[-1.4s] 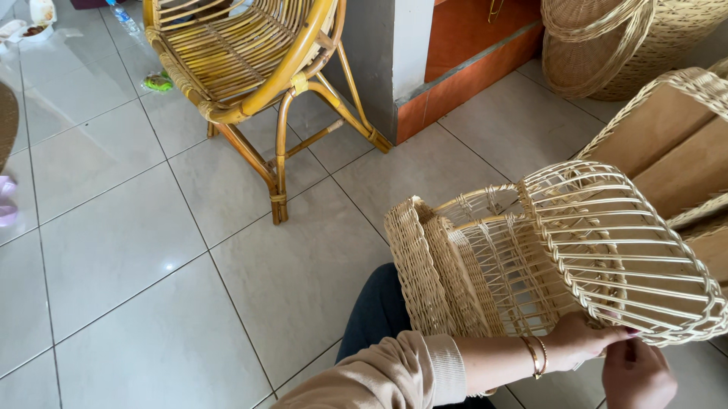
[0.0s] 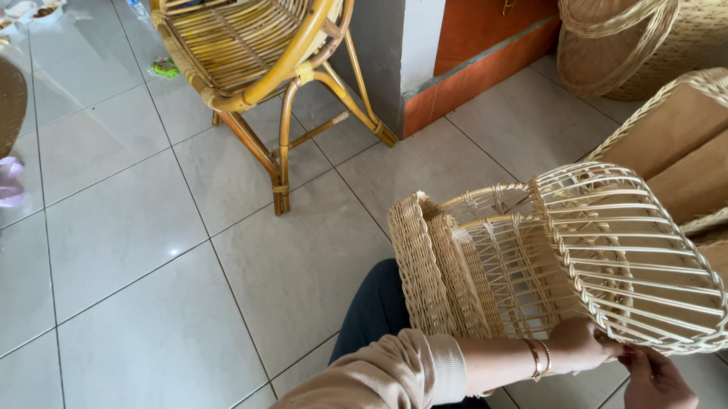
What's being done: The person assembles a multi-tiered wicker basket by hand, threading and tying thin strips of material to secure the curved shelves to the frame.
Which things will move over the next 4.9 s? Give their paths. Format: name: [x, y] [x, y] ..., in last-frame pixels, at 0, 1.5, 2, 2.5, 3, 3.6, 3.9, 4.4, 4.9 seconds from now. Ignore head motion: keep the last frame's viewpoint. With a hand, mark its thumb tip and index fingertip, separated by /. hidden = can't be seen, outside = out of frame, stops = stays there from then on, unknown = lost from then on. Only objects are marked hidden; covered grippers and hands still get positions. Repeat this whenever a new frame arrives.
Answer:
left hand: [633, 349]/[600, 360] [603, 334]/[596, 339] [597, 334]/[592, 338] [610, 345]/[603, 348] [601, 342]/[594, 335] [602, 339]/[600, 324] [609, 341]/[608, 326] [584, 343]/[589, 327] [609, 336]/[618, 316]
right hand: [634, 348]/[630, 348] [634, 342]/[631, 339] [634, 338]/[637, 337] [628, 353]/[624, 356] [632, 343]/[632, 338] [635, 343]/[631, 348] [640, 344]/[623, 344] [629, 338]/[627, 338] [623, 335]/[618, 333]

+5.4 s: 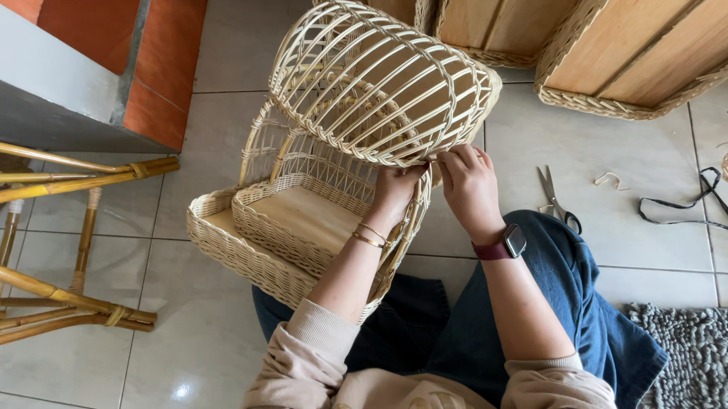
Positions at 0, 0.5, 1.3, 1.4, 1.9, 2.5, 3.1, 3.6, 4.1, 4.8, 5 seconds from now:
right hand: [437, 162]/[440, 161] [438, 166]/[434, 166] [443, 158]/[445, 159] [440, 160]/[441, 165] [434, 166]/[432, 169] [437, 170]/[435, 173] [434, 168]/[432, 167] [435, 167]/[437, 167] [430, 161]/[427, 154] stops

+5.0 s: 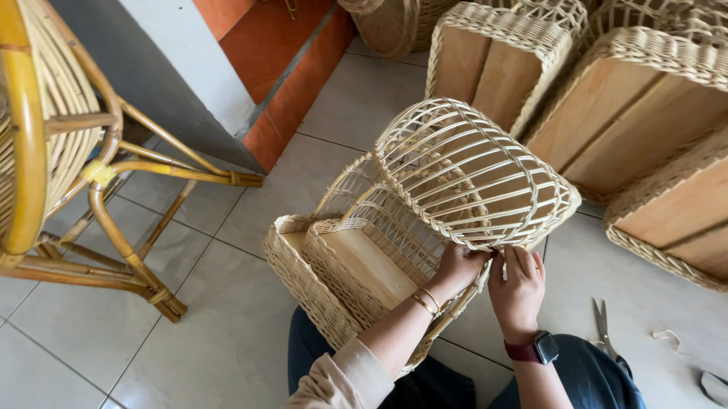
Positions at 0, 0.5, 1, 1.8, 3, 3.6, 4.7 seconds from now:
tiered wicker basket: [416, 227] [416, 230] [419, 227] [413, 227] [409, 248] [413, 244] [410, 239]
left hand: [494, 250]/[496, 241] [491, 251]/[496, 243] [482, 257]/[473, 262] [481, 256]/[478, 258] [485, 270]/[485, 265] [496, 260]/[494, 260] [490, 253]/[484, 261]
right hand: [502, 253]/[501, 248] [502, 255]/[495, 245] [501, 250]/[500, 246] [501, 249]/[500, 243] [505, 261]/[499, 257] [505, 264]/[502, 276] [502, 262]/[502, 259]

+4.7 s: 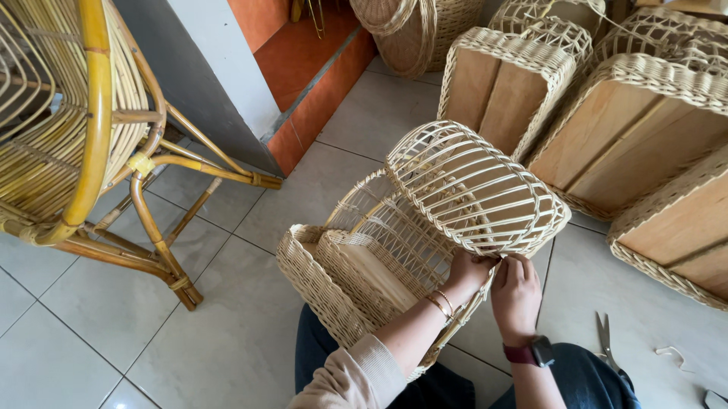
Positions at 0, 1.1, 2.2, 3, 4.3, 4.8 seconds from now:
left hand: [494, 257]/[488, 264] [498, 261]/[495, 258] [484, 272]/[496, 261] [482, 272]/[487, 271] [516, 288]/[507, 282] [503, 269]/[493, 278]

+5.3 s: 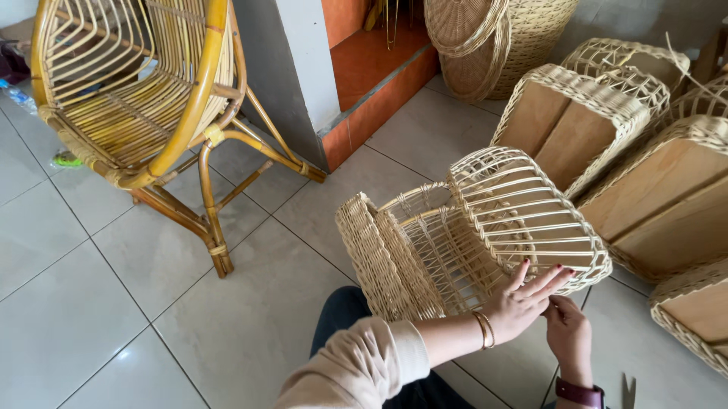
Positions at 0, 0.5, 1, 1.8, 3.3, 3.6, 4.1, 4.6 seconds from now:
tiered wicker basket: [469, 244] [465, 248] [461, 243] [464, 240] [457, 242] stops
left hand: [531, 296]/[556, 287] [546, 298]/[551, 294] [547, 291]/[557, 283] [537, 281]/[559, 277] [530, 279]/[529, 274] [526, 276]/[532, 271] [526, 273]/[532, 270] [511, 280]/[517, 274]
right hand: [548, 306]/[545, 295] [545, 303]/[542, 298] [544, 300]/[538, 293] [550, 300]/[551, 298] [527, 284]/[522, 285] [529, 284]/[529, 284] [525, 285]/[528, 280] [511, 279]/[521, 274]

